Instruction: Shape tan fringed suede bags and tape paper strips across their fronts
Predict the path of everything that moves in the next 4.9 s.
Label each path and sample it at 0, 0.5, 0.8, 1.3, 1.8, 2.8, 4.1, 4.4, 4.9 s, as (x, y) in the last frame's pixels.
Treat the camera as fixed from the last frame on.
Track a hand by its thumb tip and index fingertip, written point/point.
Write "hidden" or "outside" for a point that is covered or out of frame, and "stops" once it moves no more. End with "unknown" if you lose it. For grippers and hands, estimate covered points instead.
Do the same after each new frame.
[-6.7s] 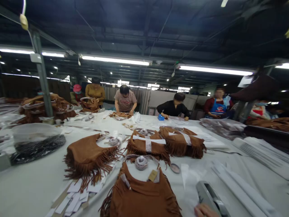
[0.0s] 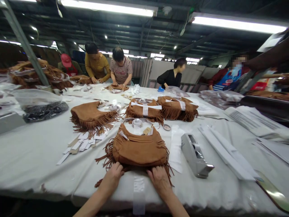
left hand: (122, 170)/(123, 173) (139, 154)/(142, 150) unknown

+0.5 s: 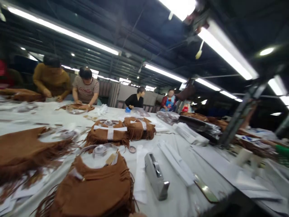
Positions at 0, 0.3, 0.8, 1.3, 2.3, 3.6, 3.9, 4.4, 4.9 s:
tan fringed suede bag: (96, 192) (96, 192) (100, 182) (100, 177) (101, 176) (102, 186) (99, 189) (97, 188) (96, 193)

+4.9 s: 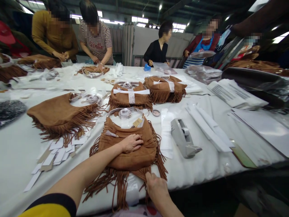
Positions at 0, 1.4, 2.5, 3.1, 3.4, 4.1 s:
left hand: (140, 146)/(143, 143) (138, 153)/(141, 146) (110, 168)/(106, 162) (103, 179)/(106, 176) (96, 187)/(100, 185) (117, 175)/(115, 162)
right hand: (151, 178)/(149, 178) (154, 178)/(151, 164) (129, 165)/(129, 154) (123, 144)/(127, 141) (123, 144)/(127, 141) (126, 142)/(129, 141)

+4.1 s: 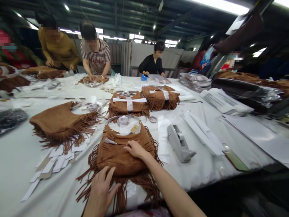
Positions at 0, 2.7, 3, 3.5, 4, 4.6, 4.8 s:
tan fringed suede bag: (126, 154) (128, 146) (127, 150) stops
left hand: (116, 181)/(114, 167) (128, 166)/(128, 162) (117, 170)/(118, 162) (114, 169)/(119, 163) (120, 166)/(123, 165) (115, 167)/(117, 167) (112, 168)/(115, 168)

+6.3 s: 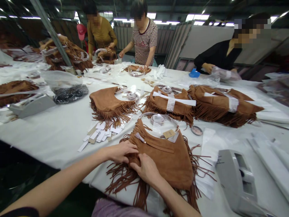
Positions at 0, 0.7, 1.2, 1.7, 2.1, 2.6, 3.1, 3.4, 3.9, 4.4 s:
tan fringed suede bag: (160, 160) (159, 159) (156, 156) (158, 156) (155, 155) (153, 158) (157, 160) (156, 155) (156, 155) (154, 154)
left hand: (129, 159)/(140, 155) (129, 155)/(129, 154) (131, 160)/(133, 159) (133, 164)/(130, 160) (133, 160)/(130, 161) (133, 169)/(136, 162) (142, 180)/(145, 173) (144, 173)/(148, 174) (148, 177)/(147, 171) (137, 161)/(134, 161)
right hand: (133, 163)/(137, 160) (135, 163)/(135, 162) (135, 162)/(136, 165) (137, 161)/(136, 162) (134, 161)/(137, 163) (136, 176)/(144, 172) (174, 194)/(171, 183) (169, 188)/(168, 179) (170, 182)/(168, 178) (171, 179)/(172, 174)

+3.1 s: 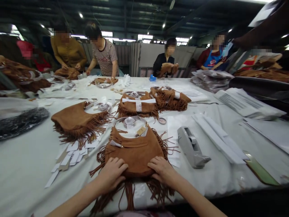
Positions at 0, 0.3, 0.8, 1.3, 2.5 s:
left hand: (125, 177)/(127, 170) (126, 170)/(130, 170) (130, 173)/(129, 169) (119, 164)/(116, 165) (130, 162)/(131, 161)
right hand: (152, 175)/(149, 168) (148, 172)/(146, 166) (149, 168)/(147, 166) (150, 165)/(150, 161) (143, 157)/(149, 159)

